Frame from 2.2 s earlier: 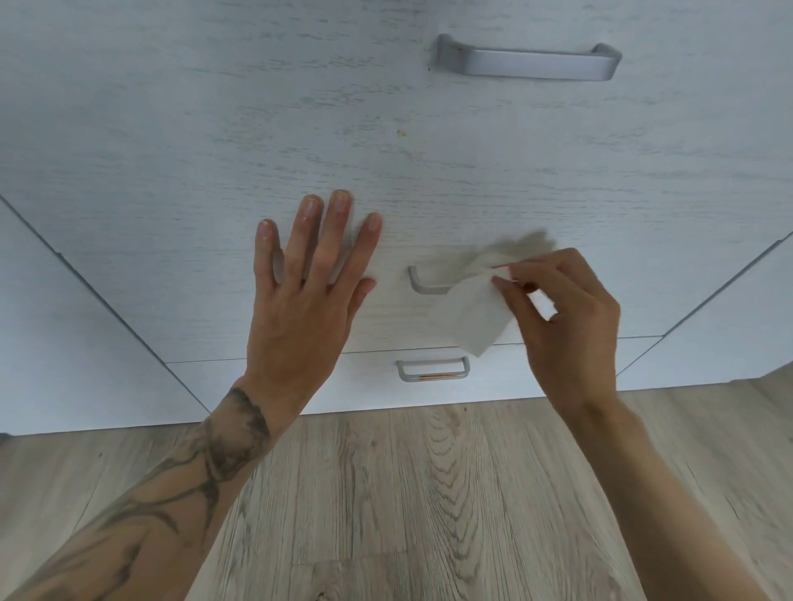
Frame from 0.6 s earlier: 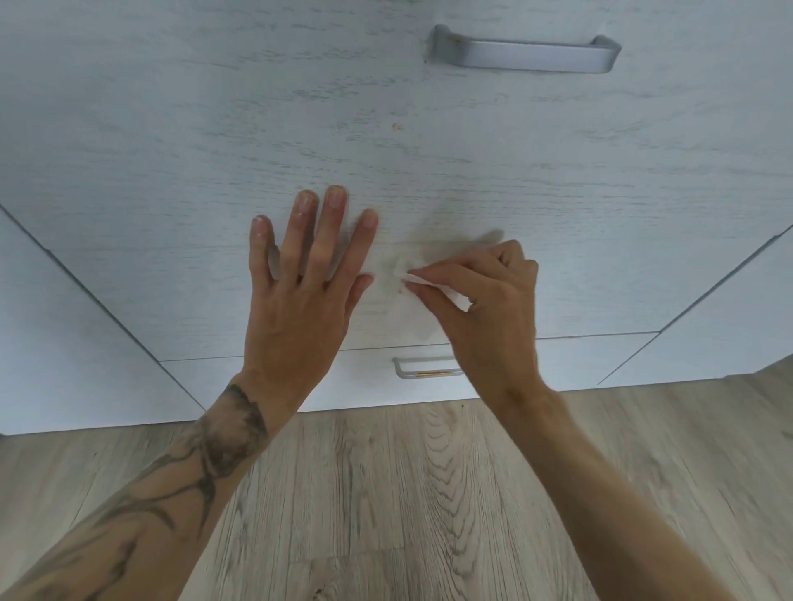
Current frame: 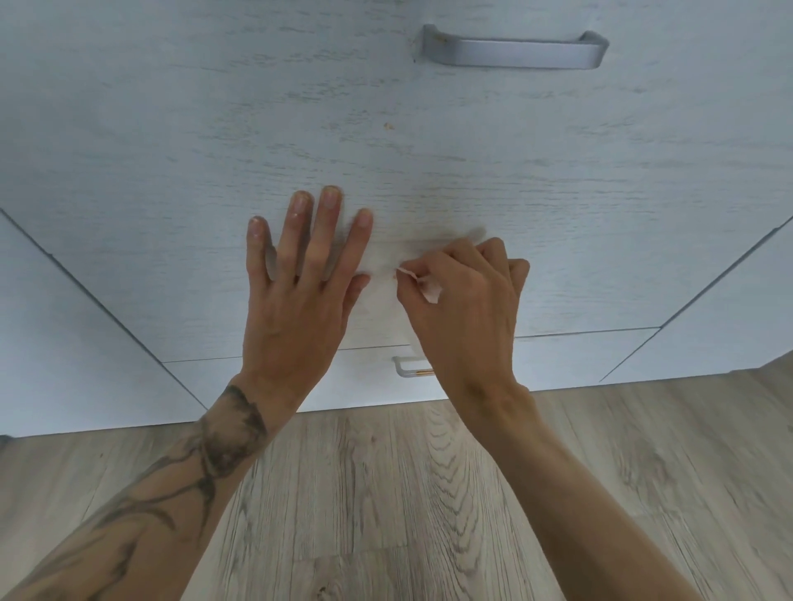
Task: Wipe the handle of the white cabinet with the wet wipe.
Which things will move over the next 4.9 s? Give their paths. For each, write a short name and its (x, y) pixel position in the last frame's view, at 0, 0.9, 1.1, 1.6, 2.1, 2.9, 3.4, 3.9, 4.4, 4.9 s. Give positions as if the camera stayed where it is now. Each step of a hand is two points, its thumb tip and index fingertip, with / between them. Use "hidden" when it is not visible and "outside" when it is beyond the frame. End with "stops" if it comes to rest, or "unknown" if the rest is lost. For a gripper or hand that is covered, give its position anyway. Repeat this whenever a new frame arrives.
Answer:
white wet wipe: (415, 278) (473, 278) (477, 280) (488, 268) (483, 275) (447, 299) (421, 277) (469, 386) (441, 381) (436, 383)
left hand: (357, 269)/(342, 210) (356, 270)/(345, 212) (355, 269)/(341, 213) (357, 270)/(344, 214) (357, 269)/(344, 213) (356, 270)/(342, 212) (356, 270)/(341, 212) (344, 289)/(337, 236) (347, 301)/(334, 251) (349, 302)/(336, 253)
right hand: (410, 271)/(413, 283) (475, 284)/(479, 276) (489, 273)/(495, 266) (508, 259)/(507, 262) (507, 265)/(507, 265) (471, 284)/(476, 268) (431, 291)/(430, 273) (486, 375)/(486, 357) (455, 383)/(449, 365) (451, 378)/(445, 363)

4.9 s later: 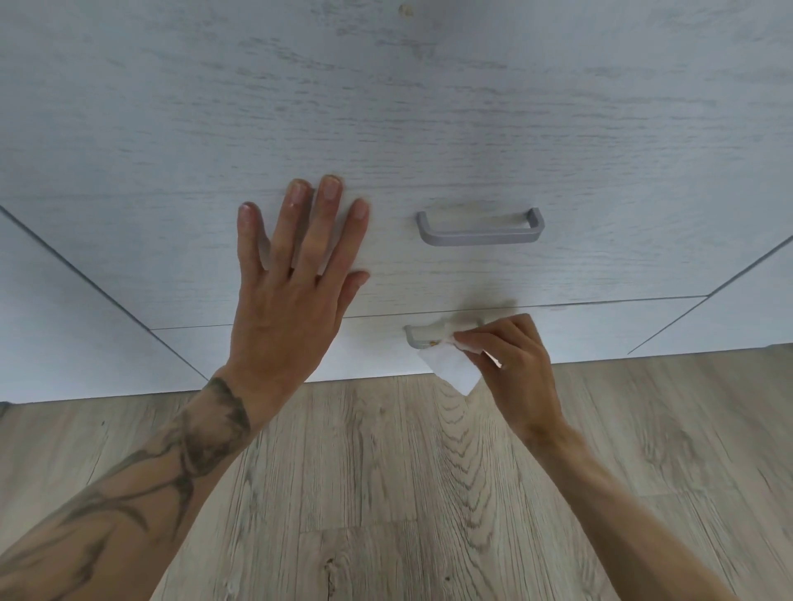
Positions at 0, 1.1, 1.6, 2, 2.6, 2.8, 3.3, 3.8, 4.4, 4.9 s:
white wet wipe: (451, 356) (410, 357) (408, 359) (462, 354) (469, 347) (481, 340) (456, 345) (455, 350) (413, 348) (411, 344)
right hand: (467, 350)/(462, 334) (418, 349)/(419, 342) (415, 344)/(415, 345) (478, 347)/(477, 335) (497, 339)/(495, 334) (506, 319)/(506, 321) (487, 328)/(484, 341) (487, 320)/(485, 333) (407, 346)/(405, 338) (429, 356)/(423, 350)

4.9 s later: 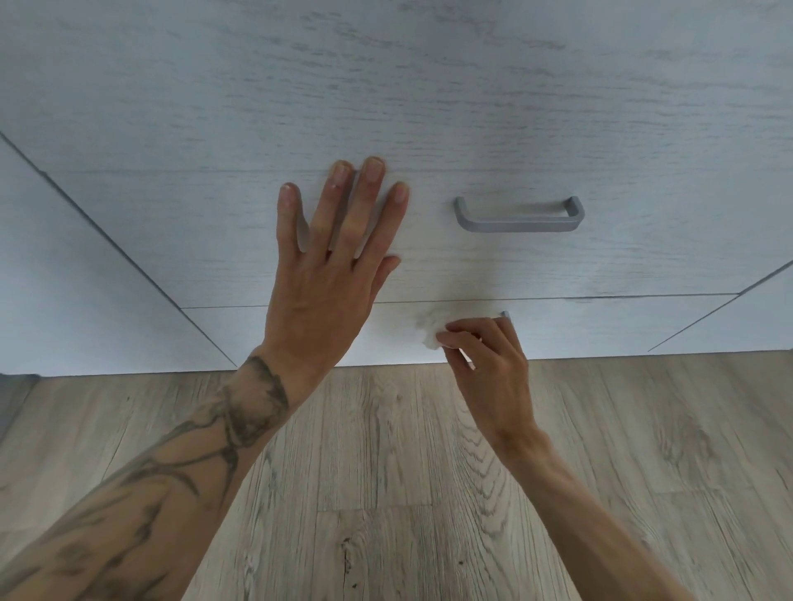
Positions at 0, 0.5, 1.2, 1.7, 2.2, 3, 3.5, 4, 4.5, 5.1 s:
white wet wipe: (434, 332) (432, 329) (436, 330) (451, 335) (73, 11) hidden hidden hidden hidden hidden
left hand: (388, 248)/(377, 184) (387, 248)/(378, 184) (387, 250)/(376, 184) (367, 271)/(367, 182) outside unknown
right hand: (452, 344)/(447, 338) (453, 342)/(446, 339) (458, 344)/(451, 339) (460, 328)/(455, 326) outside unknown

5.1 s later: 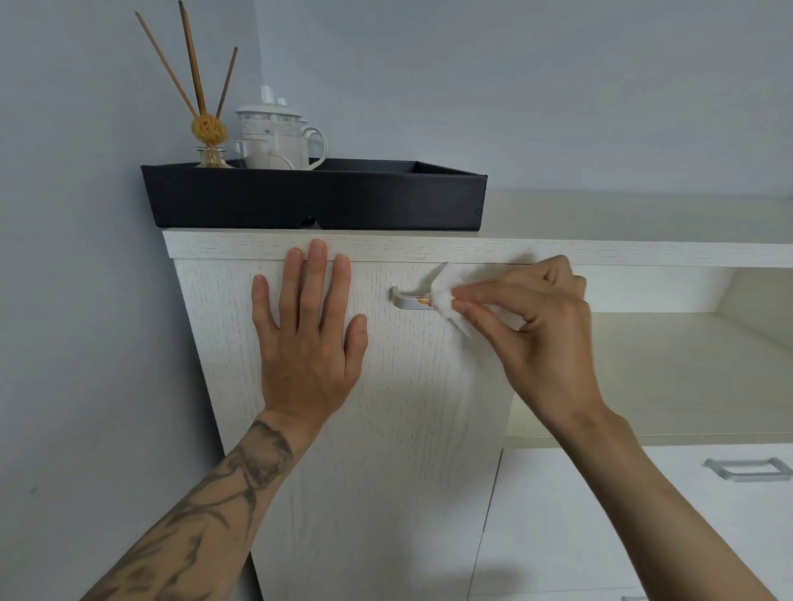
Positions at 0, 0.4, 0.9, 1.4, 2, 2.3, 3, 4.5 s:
white wet wipe: (446, 294) (422, 290) (401, 289) (401, 304) (396, 299) (386, 295) hidden (442, 309)
right hand: (461, 303)/(456, 291) (437, 300)/(433, 292) (419, 303)/(414, 294) (400, 311)/(403, 312) (414, 304)/(409, 307) (403, 299)/(398, 305) (399, 294)/(393, 302) (456, 310)/(451, 301)

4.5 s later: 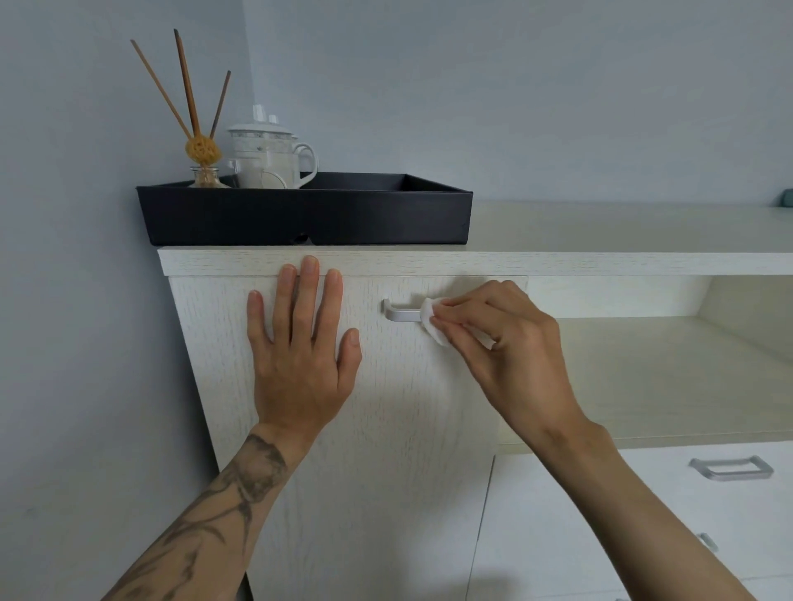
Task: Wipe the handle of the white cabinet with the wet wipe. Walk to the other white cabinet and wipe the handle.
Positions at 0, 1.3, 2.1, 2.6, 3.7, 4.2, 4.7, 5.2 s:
white wet wipe: (432, 320) (462, 310) (451, 315) (457, 272) hidden hidden hidden hidden
right hand: (446, 321)/(441, 312) (480, 324)/(475, 306) (476, 323)/(468, 313) (477, 277)/(468, 274) unknown

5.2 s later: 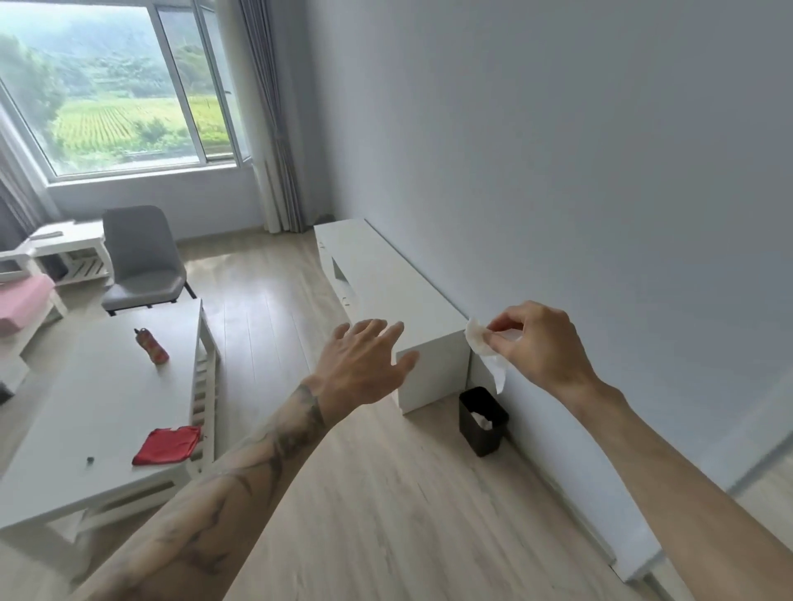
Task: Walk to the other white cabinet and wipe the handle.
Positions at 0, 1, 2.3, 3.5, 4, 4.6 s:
white wet wipe: (484, 347) (333, 209) (359, 266) (373, 328) stops
left hand: (417, 347)/(403, 320) (306, 211)/(308, 205) (356, 264)/(366, 263) (369, 312)/(372, 303) stops
right hand: (480, 334)/(488, 338) (334, 206)/(336, 207) (361, 266)/(360, 268) (372, 330)/(374, 328) stops

